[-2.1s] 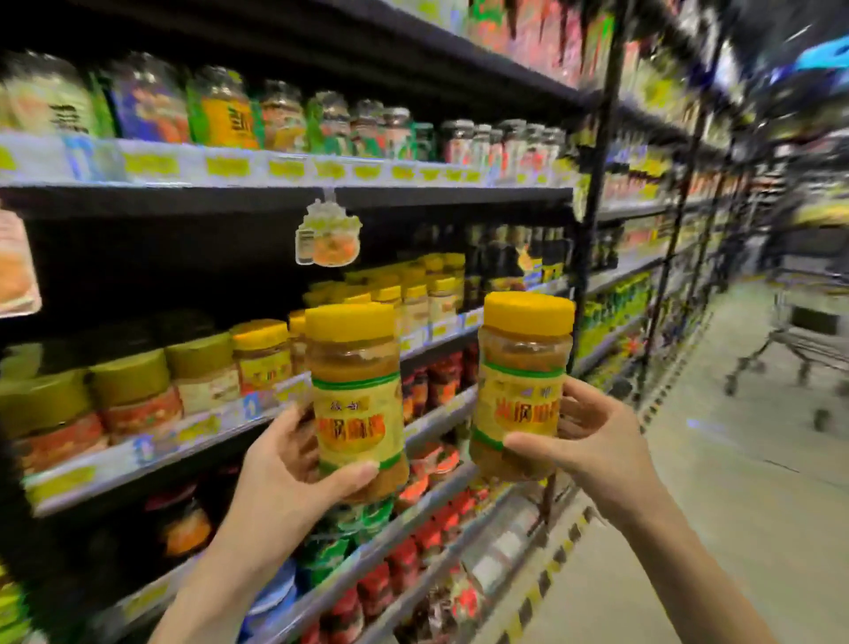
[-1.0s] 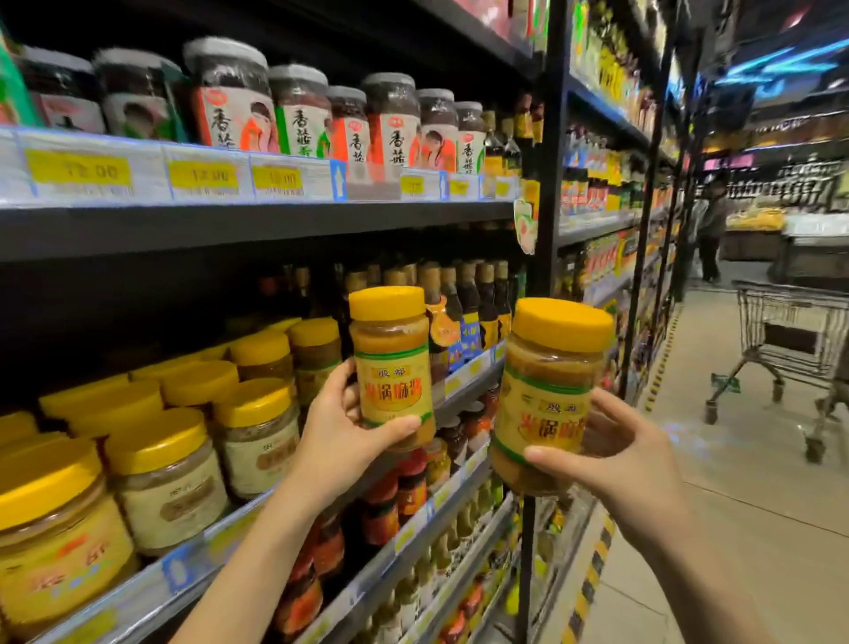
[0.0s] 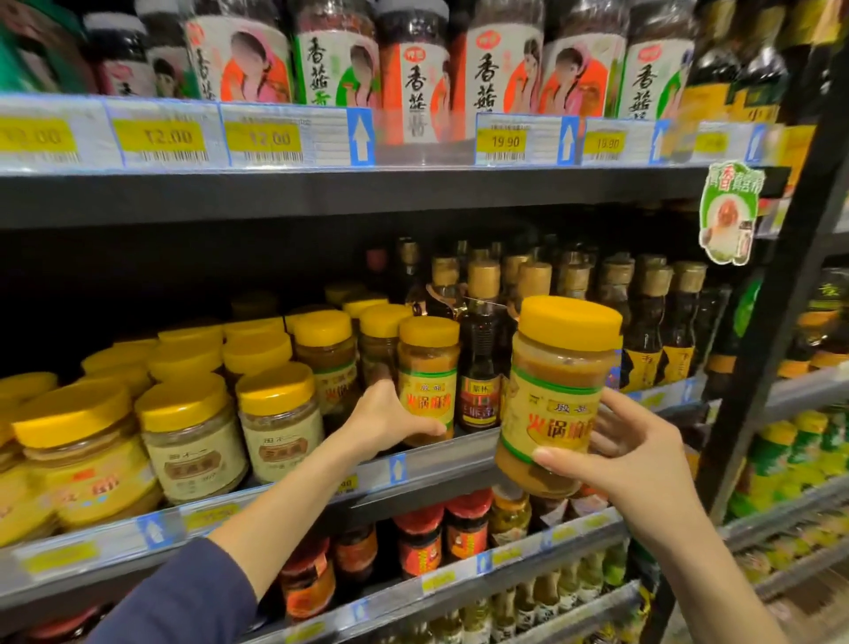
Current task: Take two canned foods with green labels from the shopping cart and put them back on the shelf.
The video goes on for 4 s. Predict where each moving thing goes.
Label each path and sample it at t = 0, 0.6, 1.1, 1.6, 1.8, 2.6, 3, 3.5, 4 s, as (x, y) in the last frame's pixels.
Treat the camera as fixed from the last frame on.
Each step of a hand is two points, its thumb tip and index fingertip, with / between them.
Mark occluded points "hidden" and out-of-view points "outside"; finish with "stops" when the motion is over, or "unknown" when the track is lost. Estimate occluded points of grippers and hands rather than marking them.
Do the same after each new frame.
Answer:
yellow-lidded sesame paste jar with green-edged label: (554, 397) (522, 395) (454, 406) (404, 403) (401, 385) (364, 396) (361, 396) (360, 395) (353, 424)
left hand: (449, 428)/(417, 392) (452, 431)/(423, 395) (462, 341)/(446, 271) (433, 371)/(416, 323) (430, 350)/(408, 306) (381, 381)/(371, 314) (380, 382)/(371, 314) (379, 383)/(373, 314) (287, 542)/(286, 461)
right hand: (539, 467)/(552, 387) (511, 465)/(523, 388) (445, 471)/(455, 398) (398, 466)/(405, 395) (394, 444)/(409, 367) (426, 523)/(437, 443) (430, 507)/(436, 444) (431, 494)/(432, 430) (446, 518)/(436, 431)

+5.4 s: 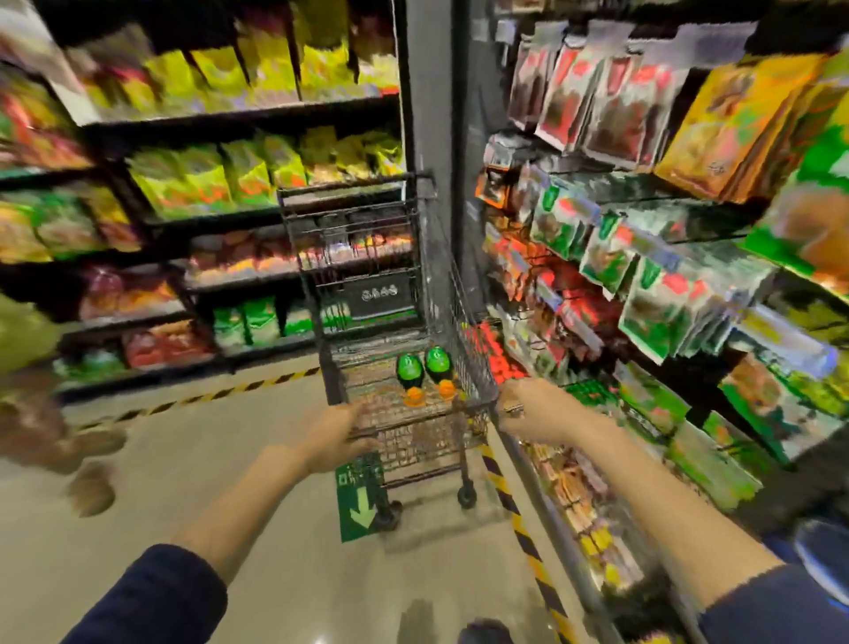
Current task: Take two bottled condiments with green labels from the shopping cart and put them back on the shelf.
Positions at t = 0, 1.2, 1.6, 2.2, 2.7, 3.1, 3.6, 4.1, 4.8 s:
green-label oyster sauce bottle with orange cap: (410, 376) (410, 376) (410, 377) (386, 353) (377, 331) (375, 312) (406, 234) (538, 171) outside
green-label oyster sauce bottle with orange cap: (439, 369) (439, 369) (439, 368) (444, 381) (437, 381) (423, 348) (461, 251) (626, 191) hidden
left hand: (383, 440)/(375, 406) (414, 373)/(398, 381) (423, 382)/(403, 386) (392, 354)/(379, 359) (386, 334)/(373, 334) (385, 304)/(365, 320) (414, 244)/(401, 235) (526, 207)/(526, 166) outside
right hand: (500, 427)/(500, 394) (433, 355)/(439, 356) (426, 355)/(445, 371) (435, 376)/(446, 377) (418, 372)/(436, 376) (406, 336)/(420, 339) (444, 257)/(455, 238) (571, 209)/(602, 181) unknown

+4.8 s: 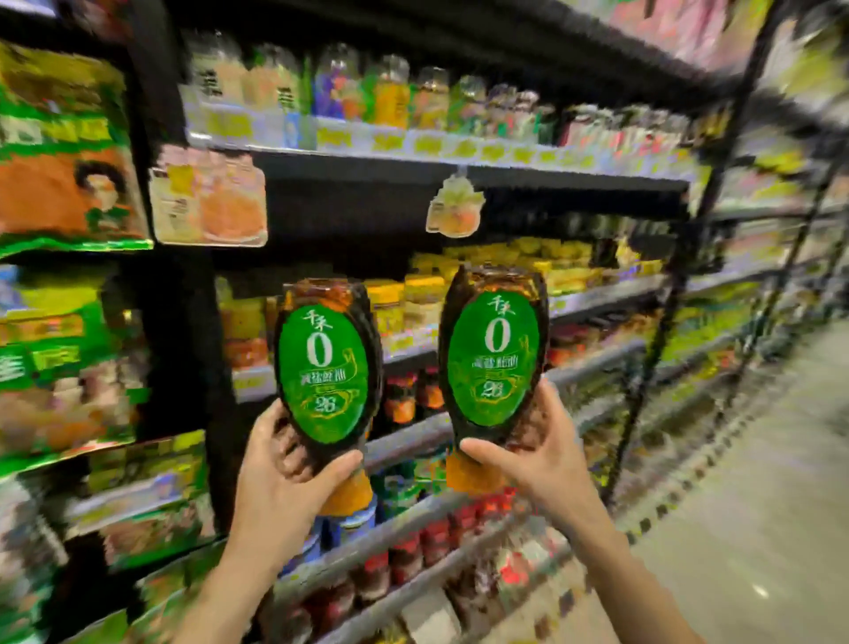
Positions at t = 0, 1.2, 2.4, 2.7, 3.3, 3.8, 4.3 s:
green-label oyster sauce bottle with orange cap: (328, 388) outside (759, 245) (721, 244) (672, 258) (657, 262) (655, 261)
green-label oyster sauce bottle with orange cap: (491, 368) outside (816, 244) (774, 243) (738, 245) (723, 247) (714, 242)
left hand: (352, 463)/(303, 395) outside/(831, 301) (761, 270)/(744, 247) (718, 265)/(719, 244) (681, 273)/(663, 261) (668, 275)/(644, 267) (666, 276)/(645, 269)
right hand: (457, 450)/(491, 385) outside (789, 273)/(800, 257) (756, 269)/(757, 254) (728, 272)/(731, 257) (718, 272)/(713, 258) (707, 266)/(706, 250)

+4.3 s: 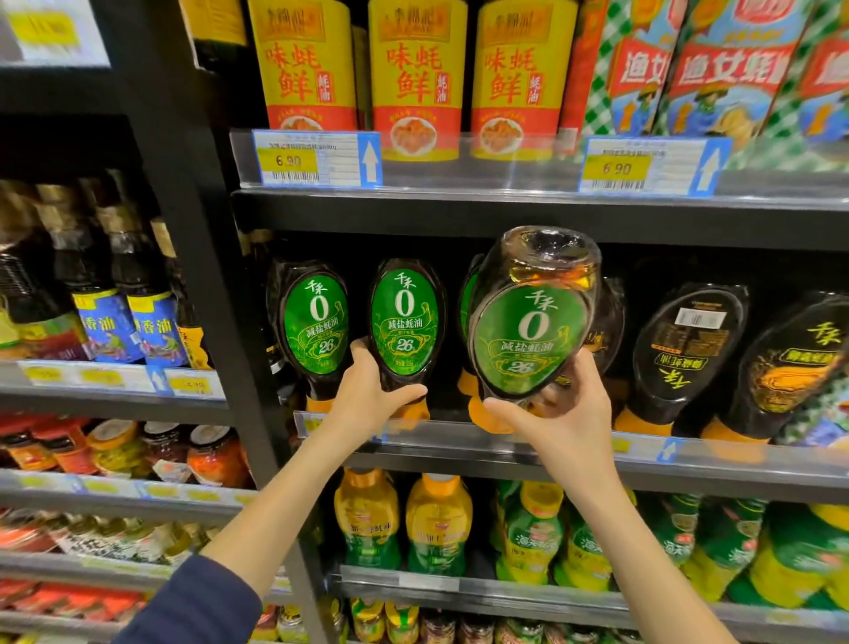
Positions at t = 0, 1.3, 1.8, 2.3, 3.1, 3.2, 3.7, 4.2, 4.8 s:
green-label oyster sauce bottle with orange cap: (405, 333) (399, 337) (400, 338) (399, 337) (399, 337) (399, 337) (399, 337) (396, 337) (382, 340)
green-label oyster sauce bottle with orange cap: (529, 328) (495, 340) (496, 341) (488, 342) (485, 331) (486, 332) (487, 334) (489, 343) (489, 343)
left hand: (423, 383)/(373, 346) (418, 385)/(354, 340) (421, 389)/(355, 337) (444, 422)/(422, 384) (500, 396)/(456, 396) (500, 396)/(456, 395) (468, 392)/(450, 388) (421, 392)/(374, 385) (418, 390)/(372, 394)
right hand: (486, 405)/(528, 348) (463, 399)/(505, 354) (460, 405)/(504, 362) (512, 329)/(516, 265) (503, 294)/(485, 253) (504, 293)/(486, 252) (477, 306)/(464, 242) (403, 288)/(401, 252) (402, 286)/(409, 251)

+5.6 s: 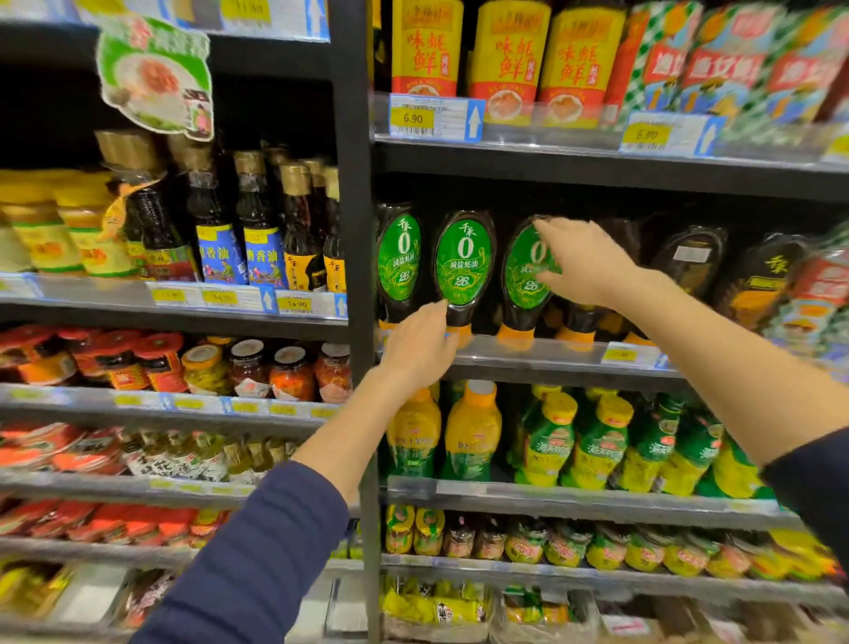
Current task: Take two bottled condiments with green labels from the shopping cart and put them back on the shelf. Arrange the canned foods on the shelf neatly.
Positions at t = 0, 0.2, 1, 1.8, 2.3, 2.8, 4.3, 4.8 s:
yellow-lidded sesame paste jar with green-edged label: (97, 230) (97, 230) (97, 230) (97, 230) (93, 232) (97, 235) (64, 231) (64, 231)
yellow-lidded sesame paste jar with green-edged label: (40, 228) (40, 228) (40, 228) (40, 228) (53, 232) (56, 233) (21, 229) (21, 229)
left hand: (457, 328)/(443, 294) (422, 392)/(424, 351) outside/(30, 355) outside (26, 194)/(46, 159) (35, 198)/(57, 172) outside outside
right hand: (535, 271)/(536, 215) (545, 371)/(545, 314) (218, 439)/(227, 364) (28, 229)/(52, 198) (39, 195)/(75, 160) (50, 204)/(87, 163) outside outside

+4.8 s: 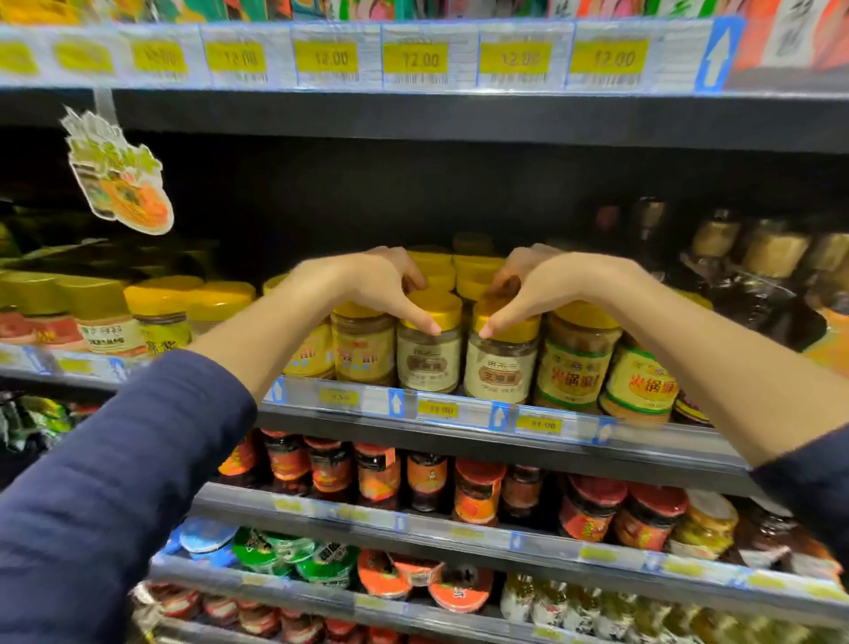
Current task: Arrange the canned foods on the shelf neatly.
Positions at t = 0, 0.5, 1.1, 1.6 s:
left hand: (443, 327)/(427, 284) (439, 327)/(435, 282) (332, 293)/(336, 255) (308, 312)/(303, 268)
right hand: (476, 328)/(487, 285) (474, 332)/(486, 284) (383, 290)/(404, 251) (331, 309)/(370, 264)

